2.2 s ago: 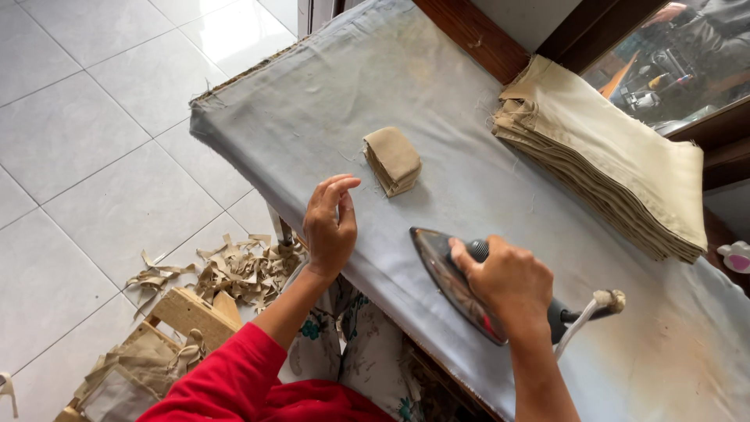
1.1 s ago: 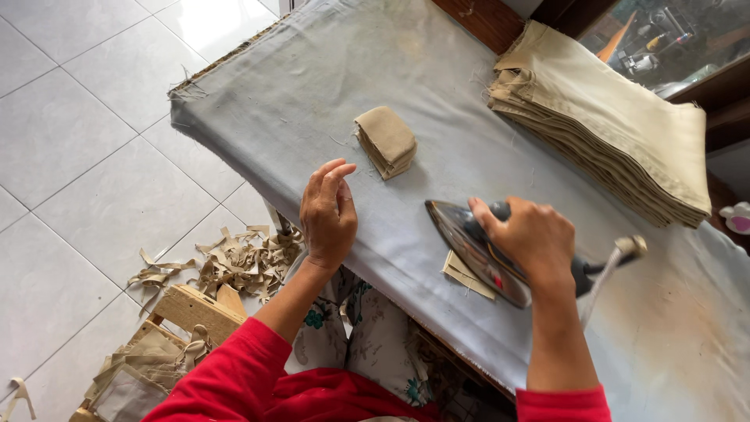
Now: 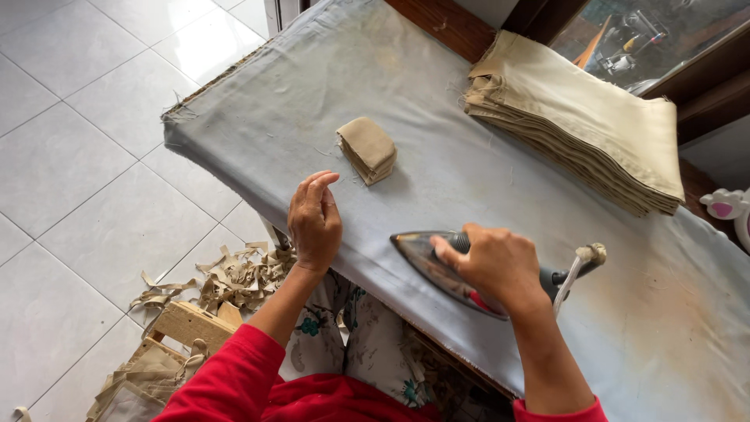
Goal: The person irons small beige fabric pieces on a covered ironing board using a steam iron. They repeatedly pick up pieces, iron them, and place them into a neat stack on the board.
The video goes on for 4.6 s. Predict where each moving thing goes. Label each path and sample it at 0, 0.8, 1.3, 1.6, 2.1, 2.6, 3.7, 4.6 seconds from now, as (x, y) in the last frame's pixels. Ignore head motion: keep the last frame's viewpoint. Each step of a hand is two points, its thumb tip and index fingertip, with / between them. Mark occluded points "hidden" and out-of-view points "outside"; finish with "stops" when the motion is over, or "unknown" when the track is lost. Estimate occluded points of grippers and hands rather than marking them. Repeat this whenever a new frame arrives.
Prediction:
steam iron: (478, 272) (626, 341) (621, 339) (622, 339) (621, 340) (624, 338) (622, 334) (506, 279)
small beige fabric piece: hidden (462, 256) (445, 209) (461, 256) (461, 263) (408, 128) stops
small beige fabric piece: (457, 276) (457, 276) (457, 276) (457, 276) (463, 289) (419, 148) stops
small beige fabric piece: (367, 142) (367, 142) (367, 142) (367, 142) (367, 142) (367, 142) (507, 276) hidden
left hand: (324, 189)/(337, 177) (454, 241)/(452, 224) (425, 193)/(425, 194) (455, 237)/(454, 237) (446, 249)/(448, 249) (369, 120)/(373, 105) (481, 274)/(492, 269) (413, 217)/(421, 210)
right hand: (433, 249)/(464, 245) (612, 286)/(632, 316) (608, 286)/(635, 319) (608, 286)/(632, 315) (611, 288)/(631, 313) (614, 285)/(633, 313) (611, 282)/(636, 313) (481, 241)/(518, 252)

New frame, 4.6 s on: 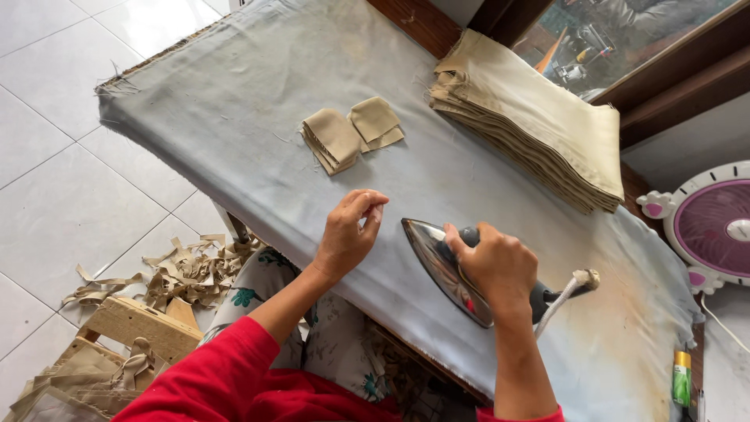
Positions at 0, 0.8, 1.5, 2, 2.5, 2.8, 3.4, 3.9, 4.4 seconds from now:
steam iron: (466, 272) (477, 265) (486, 272) (491, 289) (572, 313) (571, 316) (558, 304) stops
small beige fabric piece: hidden (440, 266) (440, 266) (440, 266) (469, 282) (455, 244) (376, 114) stops
small beige fabric piece: (333, 135) (333, 135) (333, 135) (333, 135) (333, 135) (333, 135) (333, 135) (342, 166) (310, 173)
left hand: (377, 208)/(385, 201) (375, 204)/(384, 199) (375, 203)/(382, 198) (374, 204)/(382, 199) (452, 256)/(448, 249) (444, 217)/(451, 211) (358, 104)/(367, 95) (333, 154)/(330, 152) (288, 167)/(290, 155)
right hand: (444, 233)/(479, 246) (462, 218)/(490, 235) (468, 224)/(495, 241) (471, 246)/(496, 258) (563, 266)/(581, 283) (566, 262)/(580, 288) (565, 262)/(578, 295) (566, 263)/(581, 289) (566, 262)/(582, 287)

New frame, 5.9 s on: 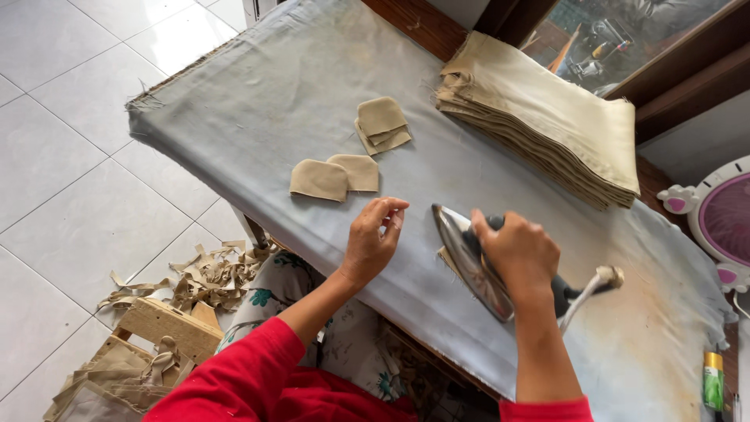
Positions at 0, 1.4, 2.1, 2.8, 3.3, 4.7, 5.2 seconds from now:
steam iron: (490, 264) (489, 273) (489, 272) (493, 284) (574, 324) (617, 322) (607, 318)
small beige fabric piece: (449, 260) (449, 260) (449, 260) (449, 260) (449, 260) (477, 255) (392, 117)
left hand: (399, 214)/(406, 206) (403, 218)/(412, 211) (401, 215)/(409, 209) (399, 215)/(408, 210) (403, 219)/(412, 212) (465, 234)/(465, 226) (373, 104)/(367, 94)
right hand: (471, 217)/(502, 235) (472, 221)/(496, 240) (470, 222)/(495, 240) (470, 240)/(499, 257) (564, 282)/(586, 296) (607, 270)/(620, 291) (610, 267)/(618, 297)

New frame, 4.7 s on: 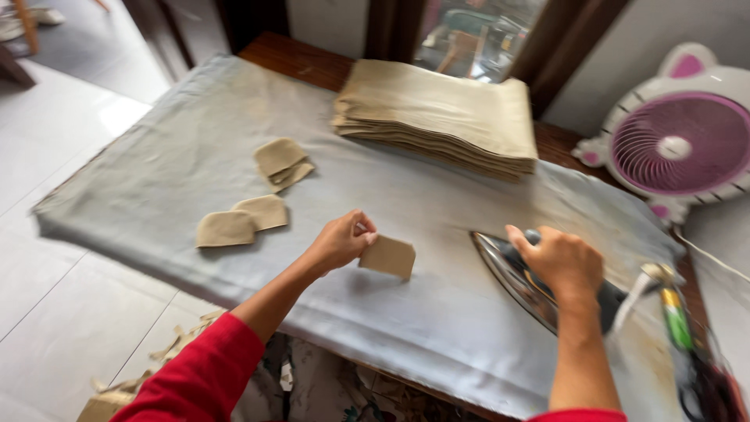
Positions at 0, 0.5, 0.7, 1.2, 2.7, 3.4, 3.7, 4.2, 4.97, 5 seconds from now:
steam iron: (539, 281) (529, 280) (528, 275) (527, 277) (399, 255) (392, 273) (396, 260) (392, 266) (388, 260) (388, 259)
small beige fabric piece: (388, 256) (283, 153) stops
small beige fabric piece: (225, 230) (225, 230) (225, 230) (228, 235) (370, 270) stops
left hand: (371, 239)/(373, 231) (261, 147)/(258, 139) (245, 180)/(243, 178) (218, 236)/(214, 228) (294, 234)/(297, 225) (291, 234)/(295, 226) (291, 231)/(294, 224) (292, 233)/(295, 226) (284, 230)/(289, 223) (284, 231)/(289, 223)
right hand: (511, 233)/(537, 251) (512, 230)/(538, 256) (511, 230)/(541, 251) (510, 227)/(541, 254) (366, 212)/(403, 221) (359, 235)/(397, 242) (365, 217)/(406, 228) (357, 228)/(399, 234) (359, 223)/(396, 228) (359, 220)/(396, 226)

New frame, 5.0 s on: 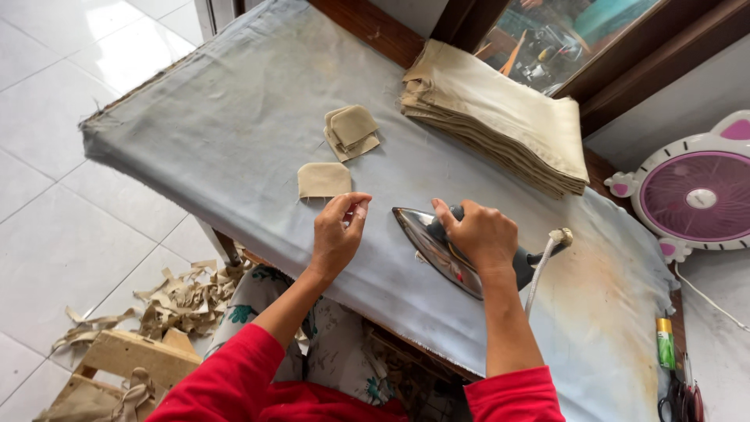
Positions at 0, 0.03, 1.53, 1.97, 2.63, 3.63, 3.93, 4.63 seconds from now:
steam iron: (452, 251) (453, 251) (458, 254) (459, 255) (459, 255) (438, 254) (446, 251) (505, 282)
right hand: (436, 211)/(462, 221) (435, 208)/(462, 220) (450, 244)/(483, 220) (454, 251)/(480, 219) (451, 245)/(480, 224) (410, 220)/(443, 225) (423, 213)/(454, 217) (488, 246)/(512, 254)

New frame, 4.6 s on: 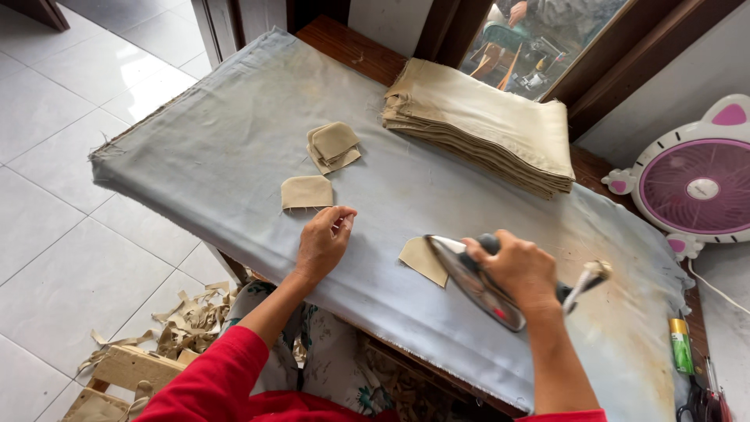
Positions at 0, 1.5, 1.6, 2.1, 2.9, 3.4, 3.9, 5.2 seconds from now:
steam iron: (486, 279) (539, 280) (537, 282) (538, 281) (484, 313) (415, 277) (419, 280) (430, 290)
small beige fabric piece: (424, 260) (431, 225) (399, 174) (337, 153) stops
small beige fabric piece: (306, 192) (306, 192) (306, 192) (327, 211) (419, 276) hidden hidden hidden
left hand: (349, 218)/(353, 214) (414, 220)/(412, 209) (380, 173)/(377, 160) (324, 197)/(312, 195) (352, 202)/(358, 198) (350, 204)/(356, 201) (351, 200)/(361, 200) (353, 206)/(362, 209)
right hand: (464, 244)/(493, 252) (528, 233)/(554, 254) (527, 234)/(553, 254) (527, 234)/(554, 255) (469, 267)/(498, 279) (393, 238)/(429, 244) (408, 241)/(441, 254) (404, 249)/(427, 254)

